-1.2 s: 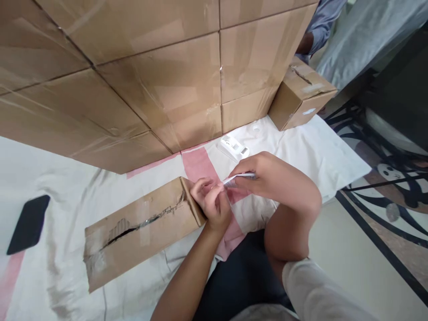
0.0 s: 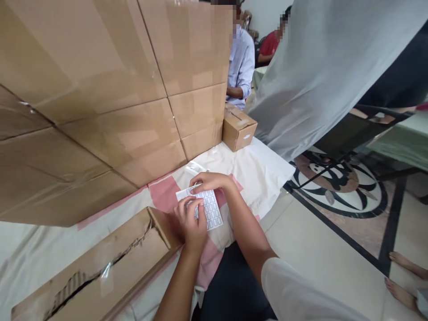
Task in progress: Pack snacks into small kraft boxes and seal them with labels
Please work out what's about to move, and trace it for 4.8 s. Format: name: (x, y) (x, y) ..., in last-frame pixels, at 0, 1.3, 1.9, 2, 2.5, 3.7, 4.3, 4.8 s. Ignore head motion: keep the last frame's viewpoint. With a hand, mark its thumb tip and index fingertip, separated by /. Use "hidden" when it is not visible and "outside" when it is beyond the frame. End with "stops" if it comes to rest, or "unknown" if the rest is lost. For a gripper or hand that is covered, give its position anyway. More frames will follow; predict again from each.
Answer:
long taped cardboard box: (100, 272) (100, 272) (100, 272) (100, 272) (100, 272) (109, 289) (112, 278) (107, 288)
sheet of white labels: (206, 207) (209, 192) (202, 189) (202, 191) (212, 200) stops
left hand: (200, 204)/(202, 201) (197, 204)/(199, 200) (213, 236)/(208, 223) (204, 259)/(202, 247) outside/(143, 313) outside/(59, 307) outside/(61, 304) outside/(56, 310)
right hand: (192, 193)/(191, 193) (220, 185)/(221, 177) (222, 185)/(222, 179) (222, 185)/(221, 179) (214, 225)/(207, 222) (169, 298)/(177, 283) (166, 267)/(182, 241) outside/(155, 244)

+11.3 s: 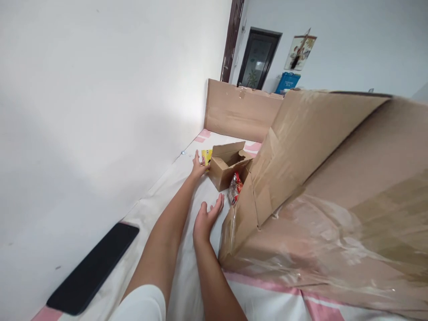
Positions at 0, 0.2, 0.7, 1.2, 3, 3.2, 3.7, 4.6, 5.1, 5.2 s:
small kraft box with flaps: (227, 166) (226, 167) (230, 172) (213, 166) outside outside outside outside outside outside
yellow snack carton: (207, 157) (208, 163) (214, 162) hidden hidden outside outside hidden hidden hidden
left hand: (211, 166)/(204, 153) (212, 165)/(211, 160) (219, 164)/(219, 164) (196, 167)/(193, 172) unknown
right hand: (206, 204)/(220, 195) (208, 203)/(219, 193) (211, 200)/(229, 195) (213, 200)/(231, 190) unknown

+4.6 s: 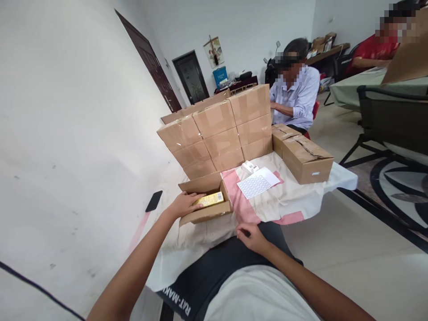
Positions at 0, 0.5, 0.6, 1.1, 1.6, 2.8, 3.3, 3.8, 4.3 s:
left hand: (202, 204)/(205, 195) (190, 198)/(196, 192) (190, 200)/(197, 195) (183, 198)/(191, 198) (180, 200)/(179, 187) (207, 198)/(205, 191) stops
right hand: (237, 229)/(236, 233) (222, 195)/(218, 193) (222, 195)/(219, 195) (216, 188)/(208, 188) (213, 188)/(216, 170) (250, 163)/(252, 165) (248, 165)/(253, 165) (253, 167)/(258, 166) (253, 169)/(258, 168)

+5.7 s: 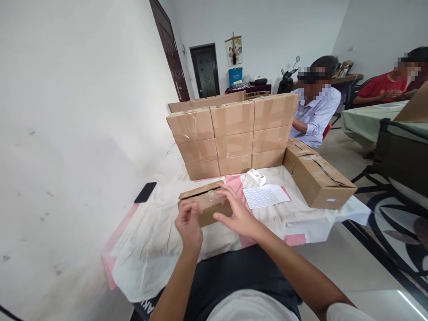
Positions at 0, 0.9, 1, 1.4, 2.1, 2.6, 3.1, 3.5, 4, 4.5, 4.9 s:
sheet of white labels: (265, 196) (265, 196) (265, 196) (265, 196) (265, 196) (265, 196) (260, 198) (253, 205) (254, 243) (250, 267) (261, 218)
left hand: (196, 204)/(198, 210) (183, 201)/(183, 202) (184, 202)/(183, 202) (186, 205)/(186, 203) (186, 196)/(184, 193) (181, 193)/(179, 193) (178, 210)/(176, 207) (201, 220)/(201, 216) (247, 228)/(250, 226) (242, 237)/(250, 238) (227, 229)/(231, 229)
right hand: (216, 212)/(215, 191) (205, 203)/(202, 186) (205, 203)/(203, 186) (205, 202)/(204, 184) (205, 201)/(205, 187) (220, 187)/(215, 184) (266, 199)/(272, 189) (265, 208)/(260, 205) (257, 229)/(251, 235) (250, 232)/(255, 243) (268, 202)/(265, 202)

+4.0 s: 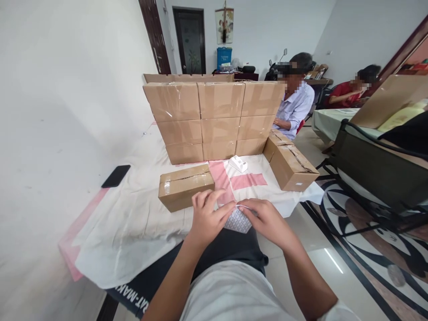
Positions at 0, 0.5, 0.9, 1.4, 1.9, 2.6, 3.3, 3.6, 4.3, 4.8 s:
sheet of white labels: (237, 219) (232, 240) (243, 199) (248, 180) (252, 182) stops
small white label sticker: hidden hidden (215, 209) (213, 209) (211, 202) (211, 194) stops
left hand: (231, 207)/(234, 204) (226, 215)/(234, 215) (212, 208)/(215, 209) (212, 211)/(215, 210) (206, 205)/(208, 200) (174, 175)/(170, 169) stops
right hand: (240, 207)/(234, 213) (234, 210)/(237, 220) (250, 184)/(246, 185) (254, 184)/(255, 177) (214, 203)/(211, 207) unknown

